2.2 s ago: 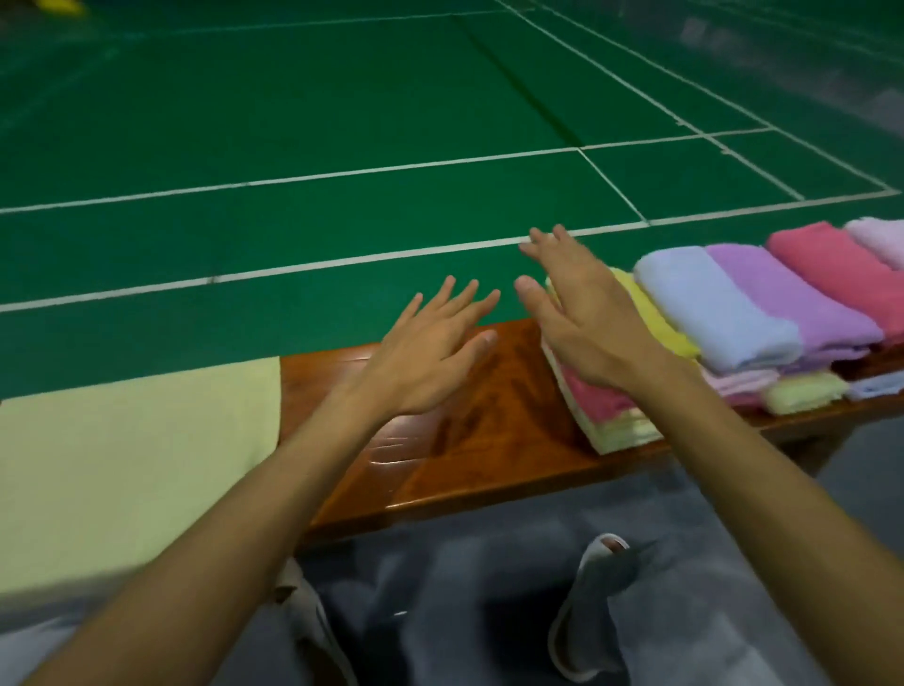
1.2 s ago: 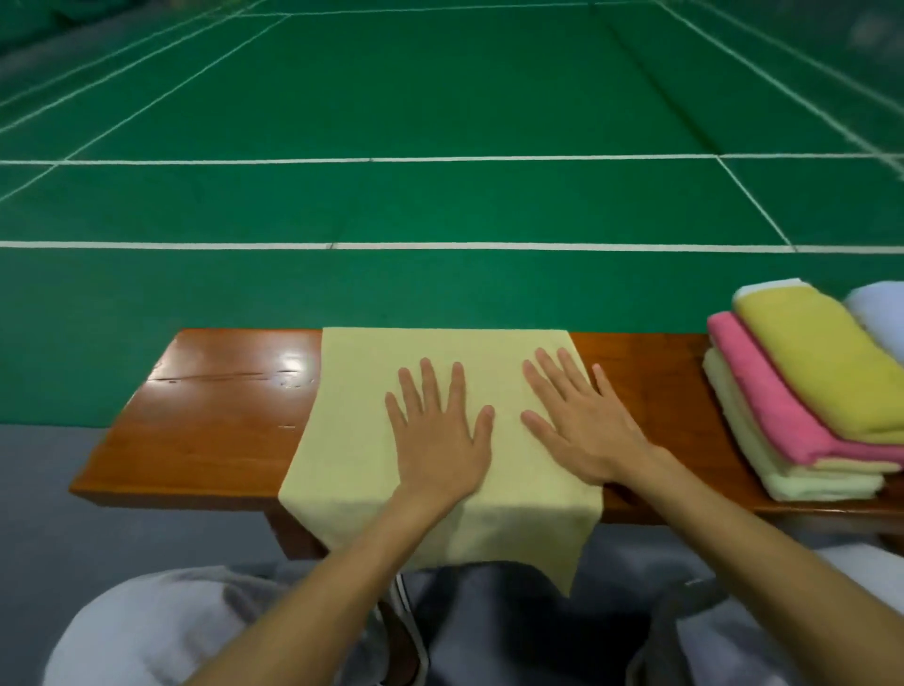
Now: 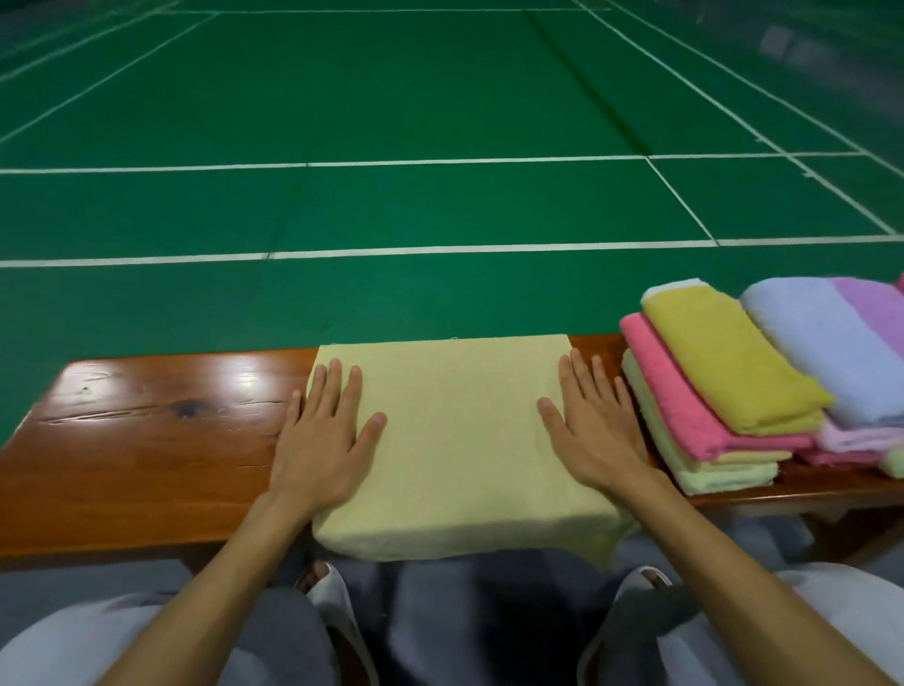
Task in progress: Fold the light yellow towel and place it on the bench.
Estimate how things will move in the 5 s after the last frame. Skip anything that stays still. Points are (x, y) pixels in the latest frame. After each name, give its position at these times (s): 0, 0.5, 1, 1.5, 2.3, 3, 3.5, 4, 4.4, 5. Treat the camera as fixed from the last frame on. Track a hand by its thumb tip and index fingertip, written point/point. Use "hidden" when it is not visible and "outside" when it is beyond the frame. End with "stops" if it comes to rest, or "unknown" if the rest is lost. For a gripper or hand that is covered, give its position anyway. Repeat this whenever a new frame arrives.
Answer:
light yellow towel: (459, 446) (462, 444) (454, 445) (437, 447) (434, 262) (444, 456) (447, 442) stops
left hand: (377, 412)/(353, 365) (353, 421)/(331, 443) (331, 412)/(331, 372) (267, 414)/(269, 387) (217, 168)/(212, 169) (267, 575)/(286, 567) (415, 407)/(407, 361) (338, 389)/(336, 363) (324, 398)/(308, 418) (298, 400)/(301, 358)
right hand: (547, 397)/(568, 357) (552, 397)/(570, 406) (563, 396)/(561, 339) (598, 379)/(574, 354) (648, 159)/(625, 154) (634, 529)/(626, 532) (448, 413)/(446, 367) (539, 383)/(553, 347) (548, 386)/(564, 392) (570, 363)/(567, 320)

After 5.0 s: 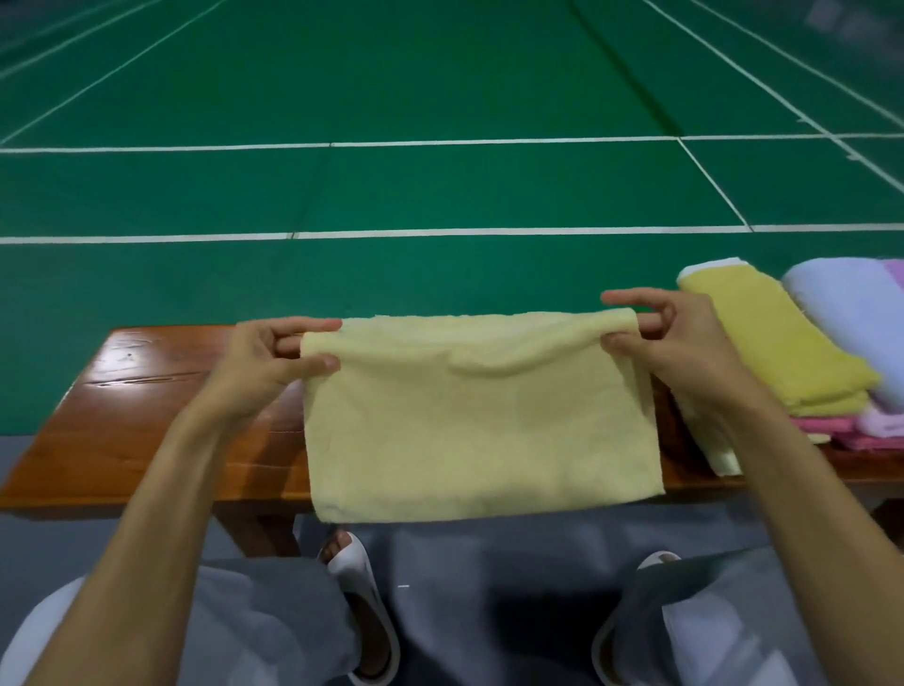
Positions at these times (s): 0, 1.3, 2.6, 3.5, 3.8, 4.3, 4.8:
light yellow towel: (480, 417) (483, 399) (487, 396) (432, 403) stops
left hand: (335, 370)/(338, 329) (405, 371)/(385, 351) (487, 408)/(462, 349) (394, 408)/(420, 358) (354, 340)/(360, 329) (433, 383)/(424, 340) (418, 382)/(412, 338)
right hand: (606, 341)/(605, 297) (575, 378)/(576, 342) (577, 352)/(600, 355) (495, 324)/(514, 294) (483, 350)/(499, 308) (453, 388)/(461, 339) (483, 379)/(496, 329)

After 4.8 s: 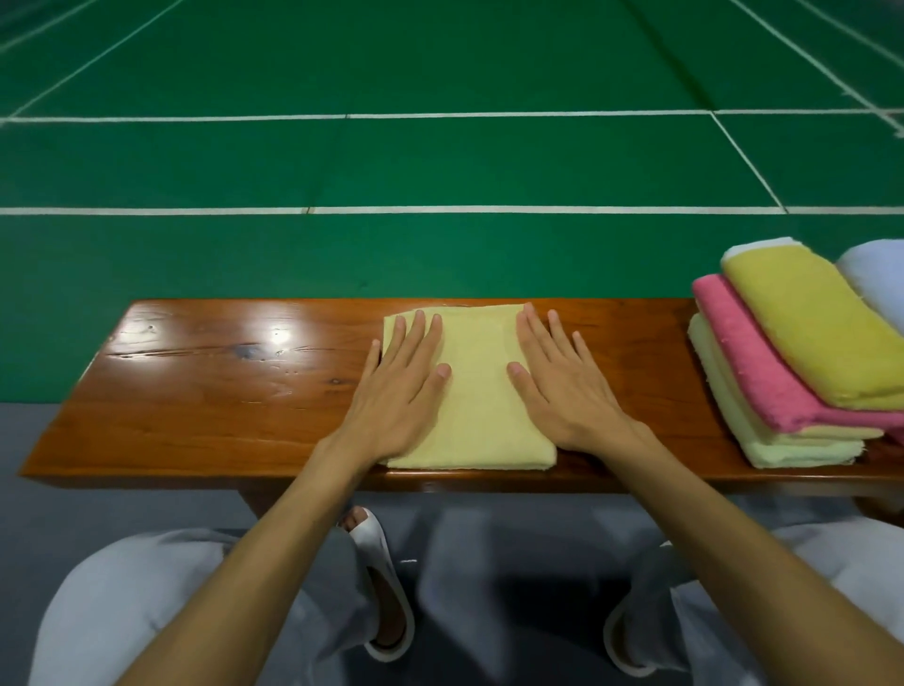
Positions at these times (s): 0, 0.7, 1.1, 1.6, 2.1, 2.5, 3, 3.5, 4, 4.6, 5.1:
light yellow towel: (470, 389) (475, 401) (487, 367) (496, 363) (482, 361) (482, 361) (499, 373) (768, 247) (844, 302) (825, 305) (825, 305)
left hand: (445, 363)/(437, 317) (426, 451)/(442, 430) (439, 336)/(432, 354) (459, 345)/(451, 305) (452, 360)/(446, 320) (419, 351)/(404, 323) (459, 357)/(437, 349) (727, 182)/(694, 178) (840, 238)/(763, 216) (877, 303)/(860, 274) (875, 287)/(722, 297)
right hand: (511, 361)/(525, 309) (540, 464)/(517, 424) (559, 348)/(547, 369) (532, 339)/(547, 302) (504, 379)/(511, 327) (536, 364)/(534, 320) (534, 369)/(562, 373) (850, 265)/(856, 273) outside (865, 312)/(865, 262) outside

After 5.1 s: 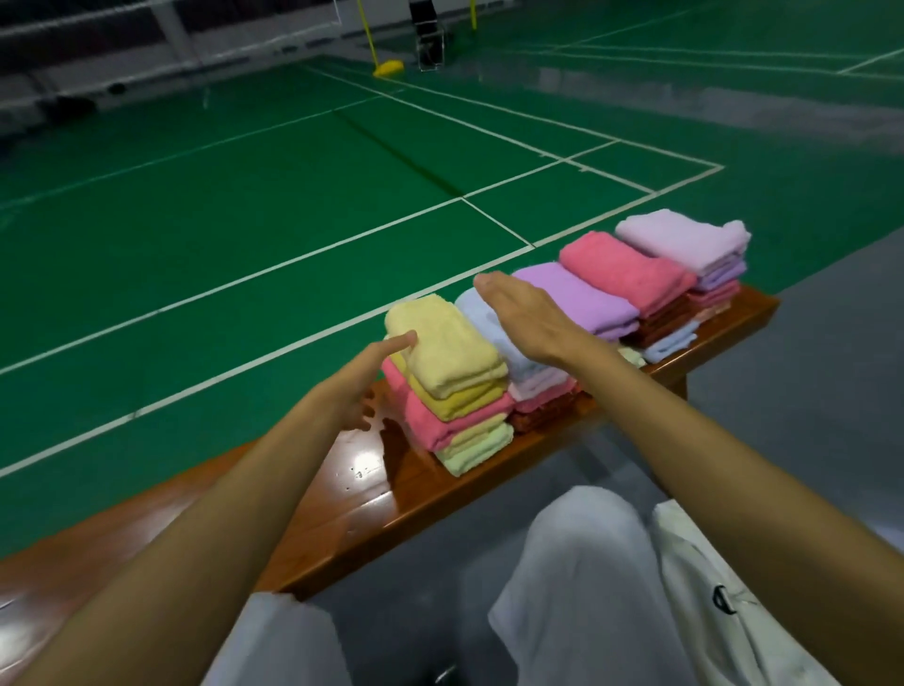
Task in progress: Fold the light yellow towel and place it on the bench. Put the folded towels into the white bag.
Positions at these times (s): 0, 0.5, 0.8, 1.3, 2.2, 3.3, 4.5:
light yellow towel: (444, 344) (444, 344) (428, 347) (433, 388) (728, 444) (806, 578) (800, 624)
mustard, pink and green towel stack: (452, 410) (452, 410) (440, 419) (441, 470) (835, 510) (757, 556) (747, 609)
white bag: (734, 615) (734, 615) (734, 615) (734, 615) (734, 615) (750, 599) (764, 587)
left hand: (421, 337)/(387, 368) (431, 337)/(438, 367) (437, 344)/(439, 371) (441, 387)/(449, 395) (745, 442)/(759, 430) (715, 547)/(717, 556) (738, 542)/(733, 560)
right hand: (476, 284)/(473, 283) (435, 362)/(439, 323) (444, 374)/(435, 343) (445, 402)/(446, 366) (812, 405)/(743, 415) (799, 572)/(763, 570) (788, 613)/(787, 631)

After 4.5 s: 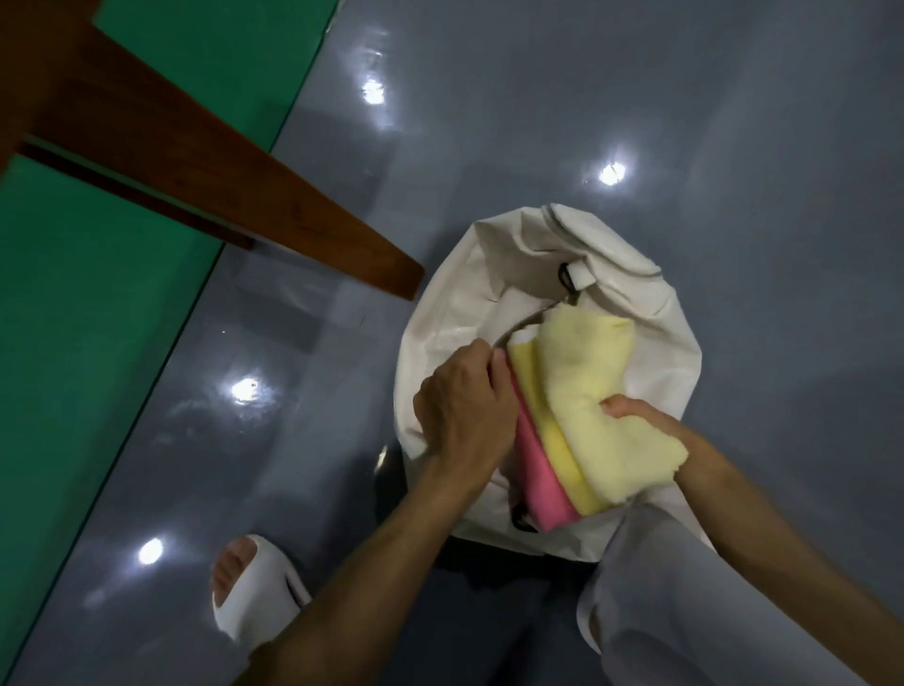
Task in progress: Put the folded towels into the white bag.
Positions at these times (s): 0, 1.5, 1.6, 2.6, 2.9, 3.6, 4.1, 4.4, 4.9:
light yellow towel: (600, 403) (477, 446) (484, 425) hidden hidden hidden hidden hidden hidden
mustard, pink and green towel stack: (540, 431) (497, 448) (495, 467) (520, 412) (527, 395) stops
white bag: (548, 375) (542, 379) (544, 377) (539, 387) (536, 386) (540, 409) stops
left hand: (495, 347)/(499, 383) (446, 433)/(430, 420) (444, 456)/(439, 437) (514, 429)/(495, 353) (506, 436)/(485, 353) (538, 439)/(500, 353) (570, 420)/(499, 230) unknown
right hand: (585, 414)/(588, 415) (444, 458)/(451, 433) (443, 458)/(458, 416) (515, 476)/(538, 456) (556, 387)/(613, 352) (523, 461)/(560, 387) (546, 453)/(574, 240) unknown

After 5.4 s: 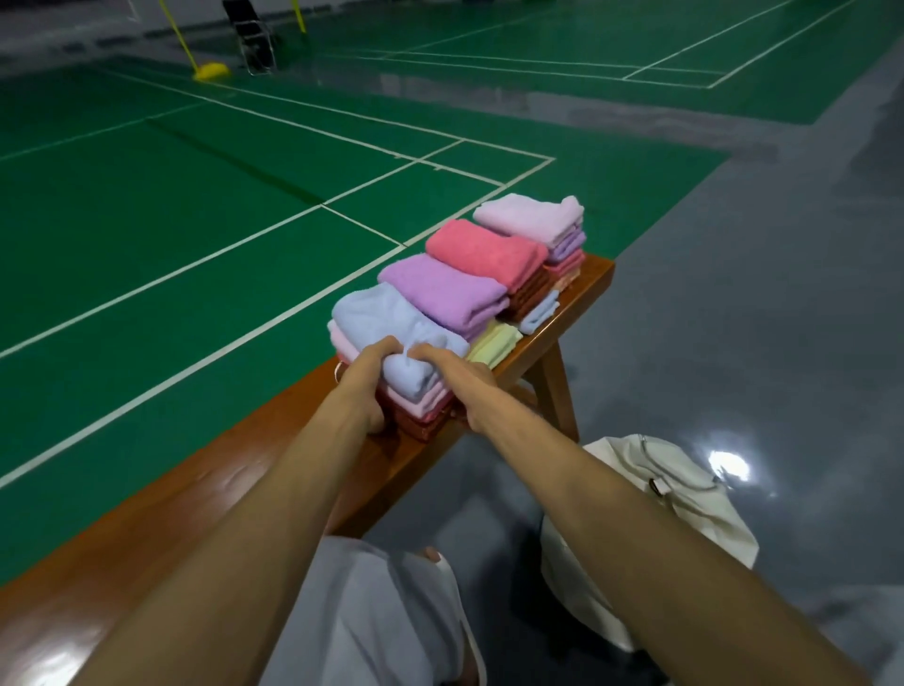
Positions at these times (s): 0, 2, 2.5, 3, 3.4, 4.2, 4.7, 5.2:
blue, pink and red towel stack: (400, 354) (675, 532) (648, 547) (661, 566) (637, 546) hidden hidden (662, 538)
white bag: (650, 537) (650, 537) (649, 529) (648, 521) (653, 505) (637, 521) (639, 523) (654, 510)
left hand: (407, 345)/(406, 365) (671, 530)/(640, 533) unknown

